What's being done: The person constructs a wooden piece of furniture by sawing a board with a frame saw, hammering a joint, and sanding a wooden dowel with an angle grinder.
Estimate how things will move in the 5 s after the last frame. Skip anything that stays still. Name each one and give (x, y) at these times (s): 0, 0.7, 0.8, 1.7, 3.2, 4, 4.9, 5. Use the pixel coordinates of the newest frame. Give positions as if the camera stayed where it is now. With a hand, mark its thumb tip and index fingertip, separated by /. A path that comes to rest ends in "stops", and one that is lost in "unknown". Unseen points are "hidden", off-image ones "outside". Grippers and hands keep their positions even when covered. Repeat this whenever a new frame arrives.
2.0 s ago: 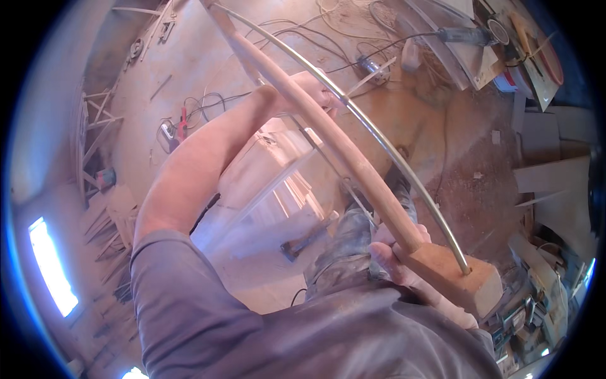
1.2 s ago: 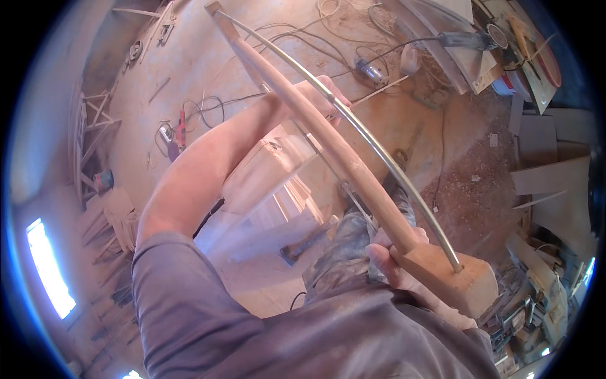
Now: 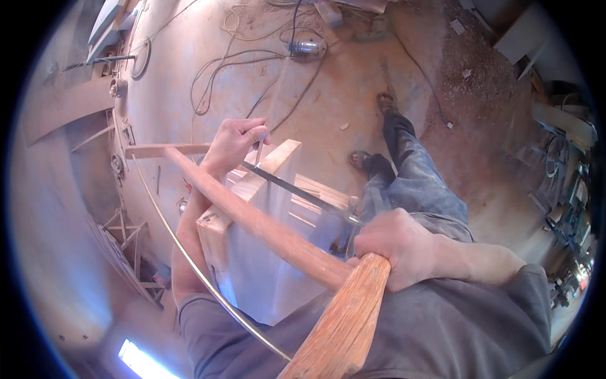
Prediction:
wooden frame saw: (260, 223) (258, 225) (260, 234) (285, 174) outside hidden hidden hidden
hatchet with wooden handle: (341, 240) (341, 240) (341, 240) (341, 240) (341, 240) (340, 238) (372, 186) (365, 162)
thin wooden strip: (266, 123) (265, 126) (264, 127) (307, 107) stops
left hand: (266, 130)/(264, 141) (271, 132)/(268, 143) (268, 133)/(266, 143) (204, 184)/(207, 173) (275, 108)/(237, 117) (336, 226)/(320, 244) (395, 200)/(388, 199) (393, 195)/(382, 191)
right hand: (363, 272)/(372, 260) (347, 278)/(366, 268) (363, 284)/(367, 273) (367, 230)/(367, 225) (401, 5)/outside (419, 134)/(412, 129) (379, 203)/(387, 202) (371, 181)/(375, 180)

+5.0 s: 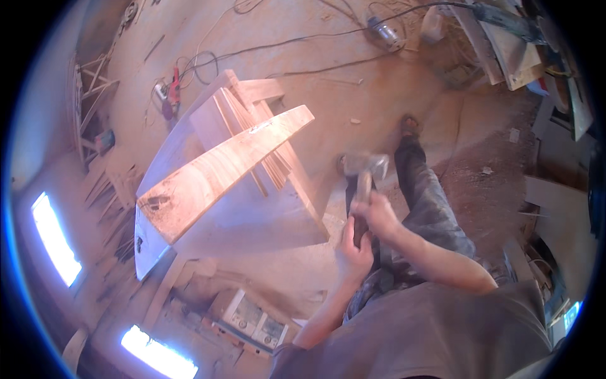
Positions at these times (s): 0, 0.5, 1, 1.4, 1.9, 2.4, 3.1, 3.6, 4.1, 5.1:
hatchet with wooden handle: (364, 185) (307, 148) (287, 154) (287, 152) (286, 150) (288, 142) (301, 237) (307, 223) stops
left hand: (364, 233)/(357, 222) (110, 204)/(117, 179) (113, 205)/(128, 183) (115, 207)/(126, 188) (116, 204)/(126, 185) (115, 199)/(123, 182) (114, 206)/(117, 183) (118, 205)/(118, 184) (121, 208)/(126, 188) (122, 226)/(130, 205)
right hand: (354, 204)/(357, 205) (317, 168)/(321, 158) (297, 169)/(306, 158) (299, 175)/(305, 157) (296, 169)/(303, 152) (300, 170)/(308, 155) (307, 241)/(303, 241) (330, 153)/(328, 117) (291, 168)/(280, 118) (288, 188)/(276, 132)

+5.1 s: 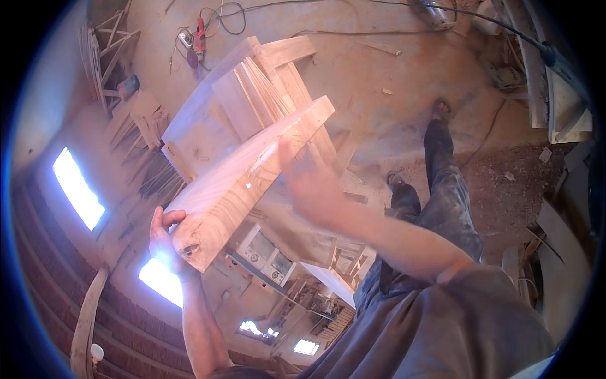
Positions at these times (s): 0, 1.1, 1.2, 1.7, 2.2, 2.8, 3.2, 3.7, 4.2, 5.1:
left hand: (156, 232)/(159, 206) (160, 228)/(164, 203) (159, 227)/(164, 201) (160, 228)/(164, 200) (163, 222)/(172, 198) (170, 219)/(174, 198) (156, 230)/(166, 211) (202, 229)/(199, 238) (200, 220)/(201, 226) (235, 246)/(226, 252)
right hand: (294, 188)/(285, 139) (289, 210)/(273, 171) (301, 187)/(290, 149) (289, 204)/(267, 158) (302, 174)/(295, 123) (333, 161)/(326, 114) (264, 211)/(219, 188) (245, 233)/(202, 200) (292, 194)/(263, 173) outside

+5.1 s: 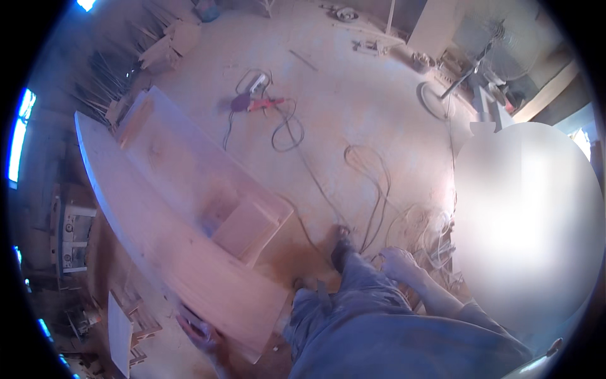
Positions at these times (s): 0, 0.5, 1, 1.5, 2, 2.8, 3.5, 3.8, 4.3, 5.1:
flat tapered wooden shim: hidden hidden hidden hidden hidden hidden (231, 262) (204, 306) (204, 310) (196, 294)
left hand: (203, 324)/(178, 314) (246, 231)/(226, 217) (282, 177)/(279, 179) (235, 147)/(235, 151) (174, 170)/(168, 176) (167, 138)/(169, 138) (229, 252)/(213, 255) (233, 305)/(226, 308) (238, 345)/(232, 354) (237, 322)/(227, 341)
right hand: (382, 263)/(379, 254) (405, 211)/(401, 203) (386, 112)/(393, 115) (382, 86)/(384, 88) (342, 80)/(344, 81) (183, 109)/(183, 112) (192, 229)/(197, 232) (215, 293)/(220, 292) (181, 288)/(184, 302) (171, 276)/(166, 281)

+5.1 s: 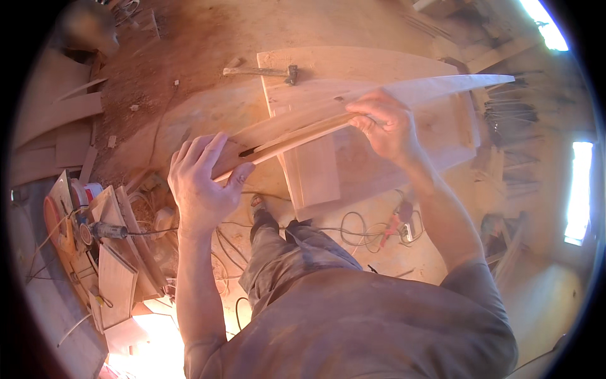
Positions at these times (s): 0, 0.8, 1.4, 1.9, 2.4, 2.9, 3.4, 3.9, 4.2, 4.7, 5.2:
flat tapered wooden shim: (308, 131) (356, 110) (313, 137) (312, 130) (303, 131) (288, 135) (289, 135) (290, 131) (289, 134) (306, 125) (320, 112)
left hand: (244, 167)/(226, 138) (248, 165)/(225, 134) (272, 151)/(272, 138) (264, 149)/(266, 140) (256, 151)/(255, 139) (200, 147)/(201, 136) (228, 156)/(219, 137) (232, 157)/(226, 141) (220, 159)/(216, 137) (300, 138)/(294, 119) (305, 125)/(301, 118)
right hand: (351, 119)/(351, 107) (383, 104)/(387, 94) (352, 118)/(347, 130) (350, 119)/(345, 112) (347, 118)/(343, 115) (352, 123)/(340, 118) (348, 123)/(336, 119) (336, 118)/(335, 115) (336, 126)/(332, 121) (335, 119)/(330, 112) (342, 115)/(337, 95)

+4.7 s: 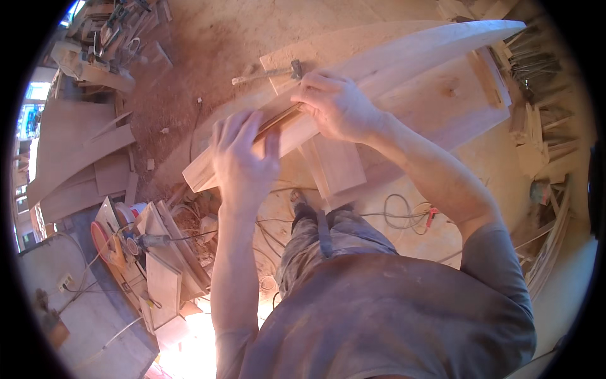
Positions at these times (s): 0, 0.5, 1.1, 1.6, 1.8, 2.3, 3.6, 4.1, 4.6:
flat tapered wooden shim: (276, 117) (287, 101) (260, 86) (363, 157) (388, 195) (423, 224) (231, 299) (194, 297) (199, 291)
left hand: (273, 130)/(262, 115) (279, 117)/(272, 112) (266, 96)/(262, 114) (371, 148)/(354, 163) (391, 192)/(383, 201) (423, 225)/(417, 230) (237, 301)/(245, 305) (199, 297)/(209, 301) (198, 292)/(204, 290)
right hand: (307, 104)/(296, 99) (310, 98)/(295, 81) (380, 231)/(378, 225) (384, 285)/(386, 281) (361, 290)/(363, 285) (407, 312)/(407, 308) (338, 225)/(330, 218) (225, 218)/(224, 217) (194, 158)/(198, 157)

